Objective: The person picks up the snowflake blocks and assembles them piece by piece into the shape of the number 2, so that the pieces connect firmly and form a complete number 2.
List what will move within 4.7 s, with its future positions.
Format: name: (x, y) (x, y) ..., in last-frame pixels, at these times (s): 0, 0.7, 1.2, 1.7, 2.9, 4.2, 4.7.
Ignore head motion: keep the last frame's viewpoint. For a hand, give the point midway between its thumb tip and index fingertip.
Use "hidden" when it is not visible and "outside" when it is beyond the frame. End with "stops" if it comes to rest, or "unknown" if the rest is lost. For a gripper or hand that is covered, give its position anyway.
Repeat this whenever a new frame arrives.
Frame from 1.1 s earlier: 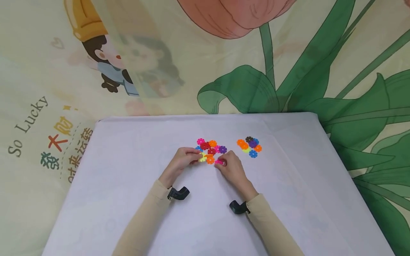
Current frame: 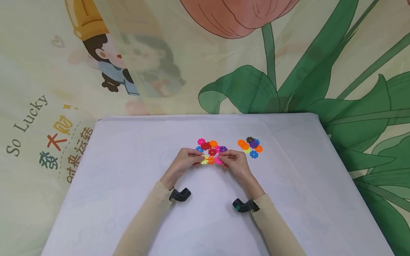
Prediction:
yellow snowflake block: (204, 161) (206, 161) (206, 162) (199, 168) (196, 167) (199, 161) (199, 152)
orange snowflake block: (210, 159) (211, 159) (212, 159) (205, 163) (201, 162) (205, 157) (206, 152)
pink snowflake block: (218, 160) (218, 161) (218, 161) (212, 162) (206, 159) (210, 157) (212, 151)
orange snowflake block: (211, 161) (211, 161) (211, 161) hidden (212, 158) (217, 157) (218, 154)

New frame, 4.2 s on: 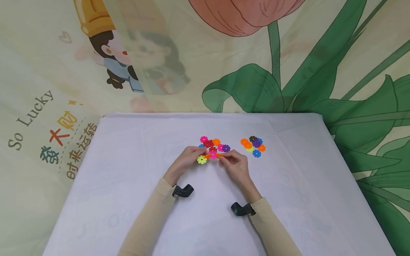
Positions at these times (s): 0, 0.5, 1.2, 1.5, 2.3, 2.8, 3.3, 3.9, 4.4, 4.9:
yellow snowflake block: (202, 159) (202, 150) (197, 147) (195, 144) (196, 146) (196, 145) (196, 144) (194, 148) stops
orange snowflake block: (208, 156) (209, 150) (204, 148) (202, 145) (203, 146) (203, 147) (203, 145) (201, 147) stops
pink snowflake block: (213, 155) (215, 150) (211, 150) (209, 147) (209, 147) (211, 148) (210, 145) (208, 147) stops
orange snowflake block: (220, 155) (221, 153) (215, 155) (213, 151) stops
purple snowflake block: (226, 148) (226, 148) (226, 149) (221, 155) (218, 159) stops
right hand: (218, 157) (220, 154) (224, 150) (221, 154) (218, 157) stops

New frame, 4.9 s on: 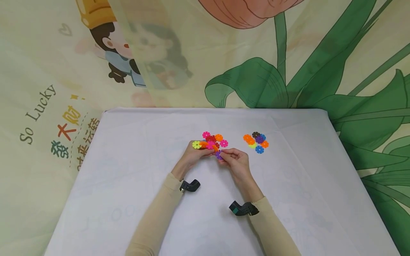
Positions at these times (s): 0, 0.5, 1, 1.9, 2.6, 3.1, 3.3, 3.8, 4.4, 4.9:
yellow snowflake block: (196, 145) (192, 144) (183, 145) (183, 147) (183, 147) (182, 149) (182, 150) (183, 148) (181, 143) (178, 143)
orange snowflake block: (203, 144) (199, 142) (190, 141) (189, 143) (189, 144) (188, 146) (189, 148) (190, 145) (188, 141) (185, 139)
pink snowflake block: (210, 145) (205, 142) (196, 140) (195, 141) (194, 142) (194, 144) (195, 145) (196, 143) (194, 138) (190, 137)
orange snowflake block: (215, 149) (211, 145) (202, 141) (202, 141) (202, 143) (202, 145) (202, 146) (203, 143) (200, 141) (197, 140)
purple snowflake block: (218, 154) (215, 150) (208, 143) (207, 144) (208, 147) (207, 149) (207, 149) (209, 147) (206, 145) (203, 144)
pink snowflake block: (224, 143) (224, 143) (224, 142) (214, 148) (210, 152) (209, 154) (210, 155) (211, 151) (206, 152) (203, 151)
left hand: (212, 149) (208, 145) (202, 143) (201, 144) (202, 145) (200, 148) (201, 149) (203, 146) (202, 145) (200, 142)
right hand: (220, 152) (219, 148) (223, 143) (214, 154) (210, 156) (209, 159) (209, 160) (211, 156) (212, 150) (214, 149)

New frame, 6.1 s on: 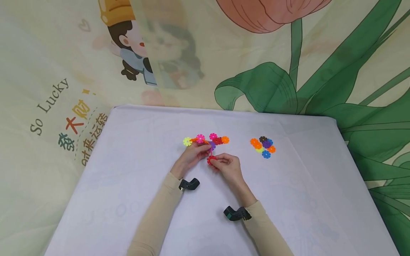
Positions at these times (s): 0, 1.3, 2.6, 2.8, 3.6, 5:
yellow snowflake block: (187, 142) (191, 136) (184, 136) (185, 136) (186, 135) (189, 129)
orange snowflake block: (194, 140) (198, 134) (189, 133) (190, 132) (191, 133) (195, 127)
pink snowflake block: (201, 139) (203, 133) (195, 131) (196, 130) (197, 130) (202, 125)
orange snowflake block: (206, 142) (209, 136) (200, 132) (201, 131) (203, 131) (207, 129)
purple snowflake block: (211, 146) (215, 141) (206, 134) (207, 134) (208, 134) (212, 132)
red snowflake block: (211, 160) (216, 154) (209, 146) (211, 145) stops
orange snowflake block: (226, 140) (226, 140) (214, 153) stops
right hand: (210, 159) (217, 151) (215, 155) stops

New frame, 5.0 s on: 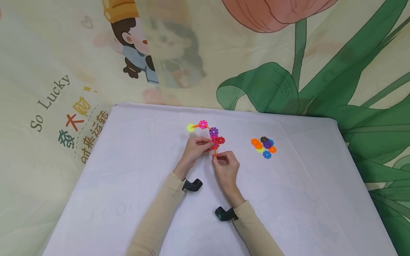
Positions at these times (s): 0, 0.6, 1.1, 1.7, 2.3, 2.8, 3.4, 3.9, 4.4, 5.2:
yellow snowflake block: (191, 128) (186, 134) (187, 135) (181, 139) (185, 140) (184, 144) (183, 141) (185, 142) (183, 135) (183, 143)
orange snowflake block: (197, 126) (192, 130) (192, 132) (186, 135) (189, 137) (187, 139) (188, 137) (189, 137) (189, 131) (187, 138)
pink snowflake block: (203, 124) (198, 127) (199, 128) (192, 131) (195, 132) (192, 134) (192, 132) (194, 133) (195, 127) (192, 132)
orange snowflake block: (209, 128) (204, 129) (205, 129) (198, 131) (201, 132) (199, 134) (199, 132) (199, 132) (202, 128) (199, 131)
right hand: (214, 157) (214, 155) (213, 154) (213, 152) (213, 153) (214, 152) (216, 151) (217, 152) (214, 152) (213, 148)

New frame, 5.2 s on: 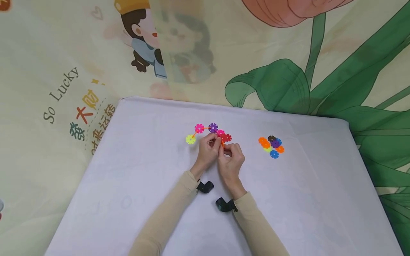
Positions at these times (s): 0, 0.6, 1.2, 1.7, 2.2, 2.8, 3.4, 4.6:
yellow snowflake block: (190, 139) (187, 131) (186, 135) (186, 136) (187, 135) (191, 133) (188, 134) (180, 146)
orange snowflake block: (194, 134) (192, 127) (189, 130) (190, 130) (191, 130) (195, 128) (192, 129) (182, 139)
pink snowflake block: (199, 129) (198, 124) (194, 125) (194, 125) (197, 125) (201, 124) (197, 126) (183, 133)
orange snowflake block: (206, 128) (205, 125) (200, 125) (200, 125) (204, 125) (207, 124) (203, 126) (189, 129)
purple snowflake block: (213, 128) (211, 126) (206, 124) (206, 124) (210, 126) (213, 125) (209, 126) (194, 126)
pink snowflake block: hidden (213, 132) (209, 129) (210, 129) (213, 131) (213, 131) (213, 130) (201, 128)
red snowflake block: (222, 139) (216, 137) (214, 133) (215, 133) (217, 136) (219, 136) (216, 134) (207, 130)
orange snowflake block: (222, 144) (214, 143) (214, 139) (214, 140) (216, 143) (218, 142) hidden (209, 135)
red snowflake block: hidden hidden (221, 149) (216, 149) (216, 152) (217, 149) (215, 149) (212, 143)
red snowflake block: (228, 138) (228, 138) (228, 138) (228, 138) (228, 138) (228, 138) (228, 138) (217, 148)
left hand: (220, 141) (214, 140) (212, 137) (213, 137) (216, 140) (216, 142) (217, 142) (211, 139)
right hand: (220, 146) (227, 137) (221, 147) (216, 149) (216, 151) (217, 149) (216, 147) (216, 151)

